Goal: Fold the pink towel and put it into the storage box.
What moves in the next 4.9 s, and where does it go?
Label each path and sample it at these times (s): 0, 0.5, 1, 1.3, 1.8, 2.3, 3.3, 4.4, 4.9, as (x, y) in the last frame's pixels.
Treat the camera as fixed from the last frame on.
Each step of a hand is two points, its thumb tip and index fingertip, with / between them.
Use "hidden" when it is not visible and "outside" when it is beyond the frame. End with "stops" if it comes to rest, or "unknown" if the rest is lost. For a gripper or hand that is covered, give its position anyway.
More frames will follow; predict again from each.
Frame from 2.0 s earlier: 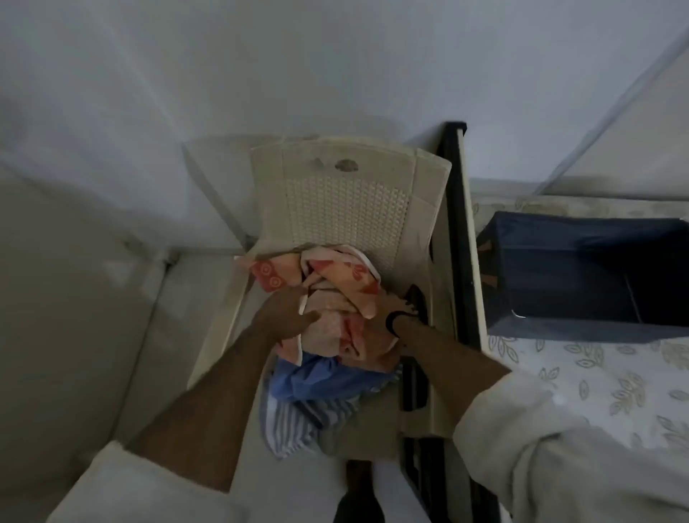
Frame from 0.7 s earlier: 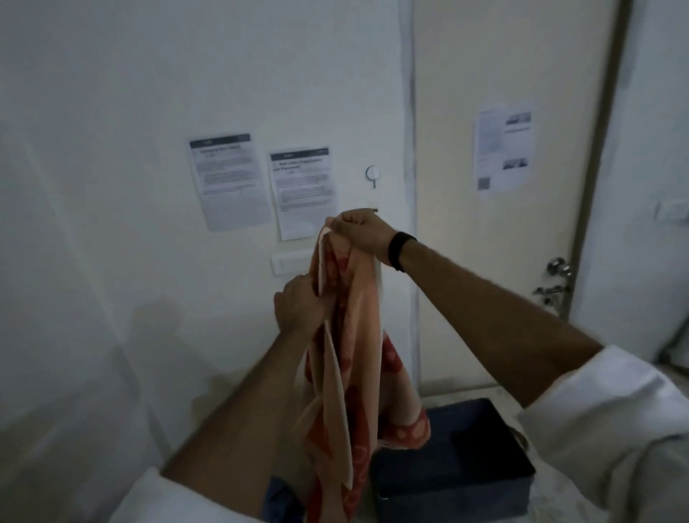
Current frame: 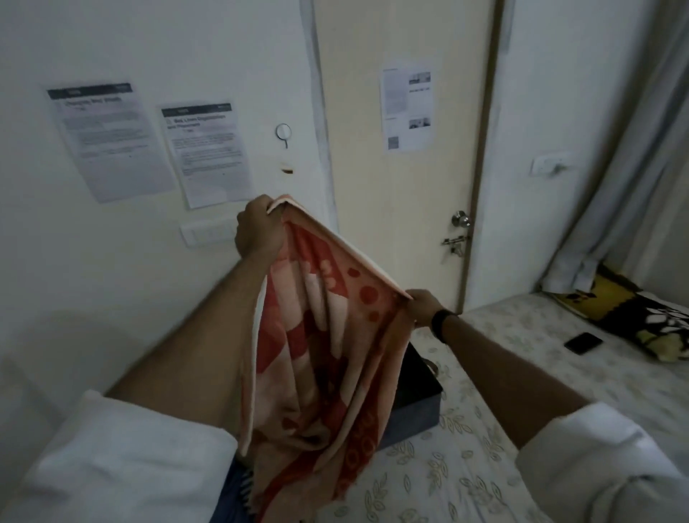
pink and red patterned towel: (321, 361) (405, 329) (467, 318) (435, 324) (422, 340) (420, 348) (428, 364) (418, 364) (423, 379)
left hand: (278, 205)/(279, 213) (385, 236)/(370, 205) (400, 215)/(405, 222) (389, 246)/(386, 245) (406, 268)/(398, 274) (410, 293)/(399, 273) (407, 297)/(405, 287) (353, 314)/(353, 319) (368, 300)/(366, 305)
right hand: (397, 300)/(399, 310) (416, 183)/(428, 192) (456, 277)/(465, 280) (468, 253)/(476, 264) (427, 290)/(429, 281) (415, 271)/(416, 277) (403, 304)/(398, 301) (417, 274)/(423, 286) (417, 315)/(413, 304)

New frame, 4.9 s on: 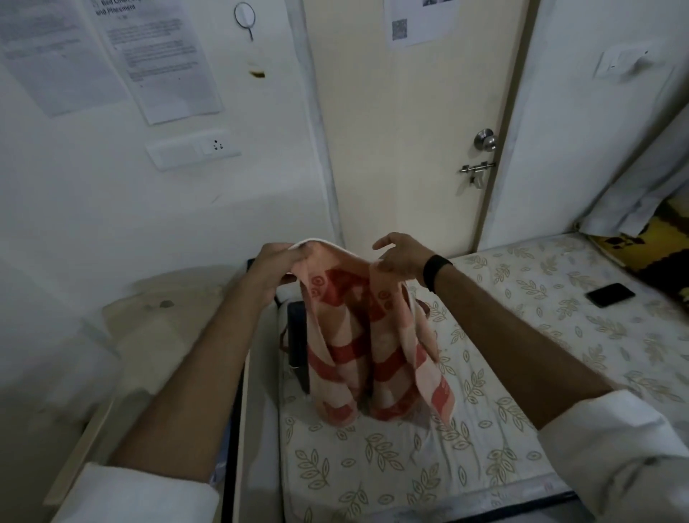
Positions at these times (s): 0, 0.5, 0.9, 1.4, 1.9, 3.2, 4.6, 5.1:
pink and red patterned towel: (368, 340) (365, 362) (362, 363) (364, 365) (364, 364) (356, 338) (325, 318) (335, 312)
left hand: (311, 247)/(310, 253) (344, 266)/(330, 278) (338, 275)/(342, 280) (335, 283)/(341, 283) (352, 279)/(356, 278) (324, 221)/(327, 229) (251, 176)/(254, 184) (280, 162)/(283, 171)
right hand: (376, 266)/(376, 253) (376, 287)/(377, 269) (362, 305)/(357, 288) (360, 297)/(353, 301) (357, 281)/(354, 280) (355, 310)/(360, 294) (440, 367)/(459, 359) (453, 340)/(457, 362)

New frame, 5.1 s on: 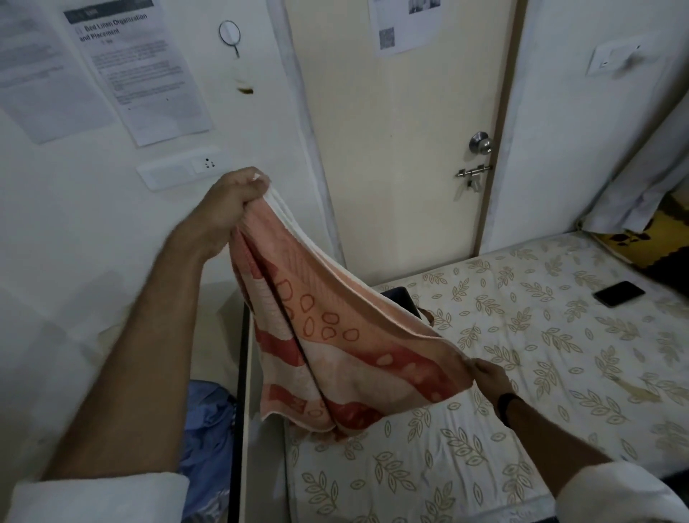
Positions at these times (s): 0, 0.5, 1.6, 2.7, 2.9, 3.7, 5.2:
pink and red patterned towel: (334, 334) (355, 389) (344, 387) (349, 383) (339, 375) (332, 345) outside
left hand: (266, 183)/(270, 193) (275, 279)/(271, 284) (325, 301)/(324, 304) (321, 297)/(314, 292) (302, 286)/(296, 281) (250, 305)/(245, 308) (204, 441)/(195, 442)
right hand: (459, 355)/(465, 378) (454, 369)/(459, 384) (340, 321)/(340, 321) (352, 323)/(358, 313) (376, 337)/(367, 315) (382, 272)/(383, 266) (428, 373)/(438, 375)

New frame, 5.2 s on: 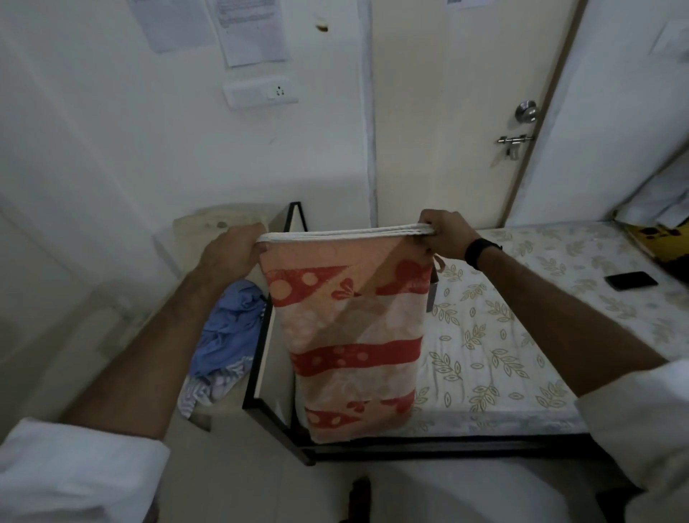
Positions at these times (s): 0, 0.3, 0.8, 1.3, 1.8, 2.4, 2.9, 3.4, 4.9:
pink and red patterned towel: (350, 329) (344, 316) (338, 272) (354, 366) (354, 367) (353, 361) (361, 377) (361, 376) (359, 348)
left hand: (265, 243)/(259, 245) (270, 220)/(262, 225) (277, 240)/(270, 245) (291, 364)/(283, 368) (294, 363)/(292, 364) (312, 342)/(306, 350) (322, 366)/(315, 371) (331, 401)/(324, 408) (339, 340)/(330, 353)
right hand: (419, 239)/(425, 237) (415, 221)/(418, 219) (407, 245)/(409, 241) (419, 372)/(428, 367) (412, 363)/(417, 361) (398, 331)/(402, 329) (399, 357)/(413, 357) (401, 390)/(408, 400) (383, 331)/(387, 339)

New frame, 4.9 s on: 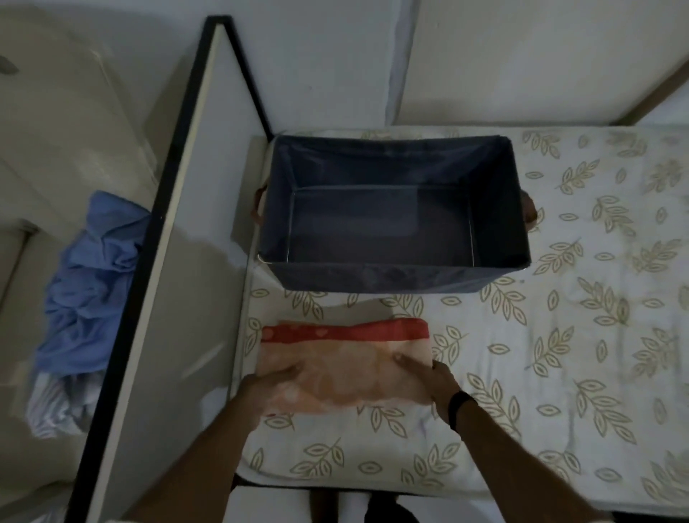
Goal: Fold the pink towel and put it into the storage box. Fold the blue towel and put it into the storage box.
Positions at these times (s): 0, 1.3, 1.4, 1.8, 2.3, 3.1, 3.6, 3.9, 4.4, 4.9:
pink and red patterned towel: (344, 367) (360, 246) (358, 244) (344, 247) stops
blue towel: (91, 286) (91, 286) (91, 286) (91, 286) (91, 286) (85, 289) outside outside hidden outside
left hand: (305, 371)/(290, 374) (319, 237)/(286, 224) (316, 232)/(289, 222) (246, 256)/(230, 244) outside (21, 351)/(10, 350) outside unknown
right hand: (395, 358)/(399, 360) (421, 247)/(436, 239) (410, 245)/(415, 238) (353, 272)/(352, 269) outside (109, 255)/(116, 260) outside unknown

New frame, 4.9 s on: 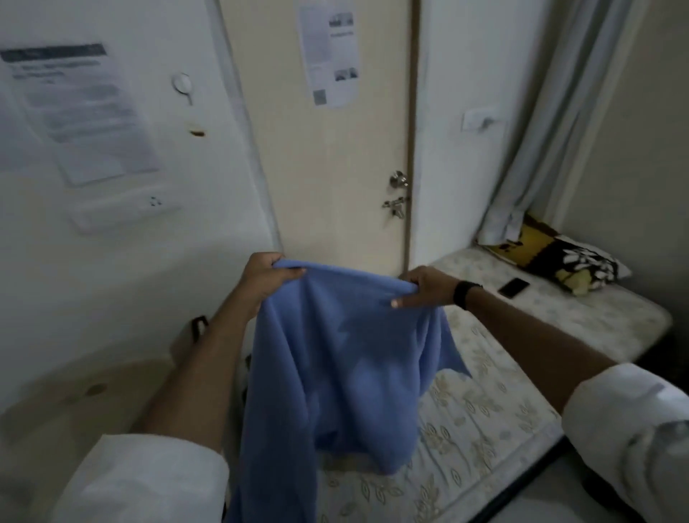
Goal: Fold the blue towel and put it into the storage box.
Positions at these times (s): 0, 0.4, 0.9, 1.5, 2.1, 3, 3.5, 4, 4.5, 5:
blue towel: (339, 367) (349, 376) (393, 338) (396, 324) (456, 359) (422, 358) (419, 372) (424, 368) (423, 379) (434, 391)
left hand: (303, 273)/(279, 272) (285, 296)/(265, 296) (395, 247)/(386, 251) (367, 210)/(361, 223) (430, 262)/(425, 259) (408, 287)/(394, 291) (392, 290)/(388, 300) (387, 306)/(380, 321) (376, 309)/(374, 316) (416, 336)/(406, 337)
right hand: (389, 302)/(411, 301) (452, 310)/(449, 316) (386, 235)/(402, 238) (465, 276)/(454, 280) (423, 277)/(407, 270) (419, 280)/(423, 287) (403, 299)/(400, 293) (407, 311)/(402, 289) (400, 319)/(395, 299) (411, 320)/(406, 304)

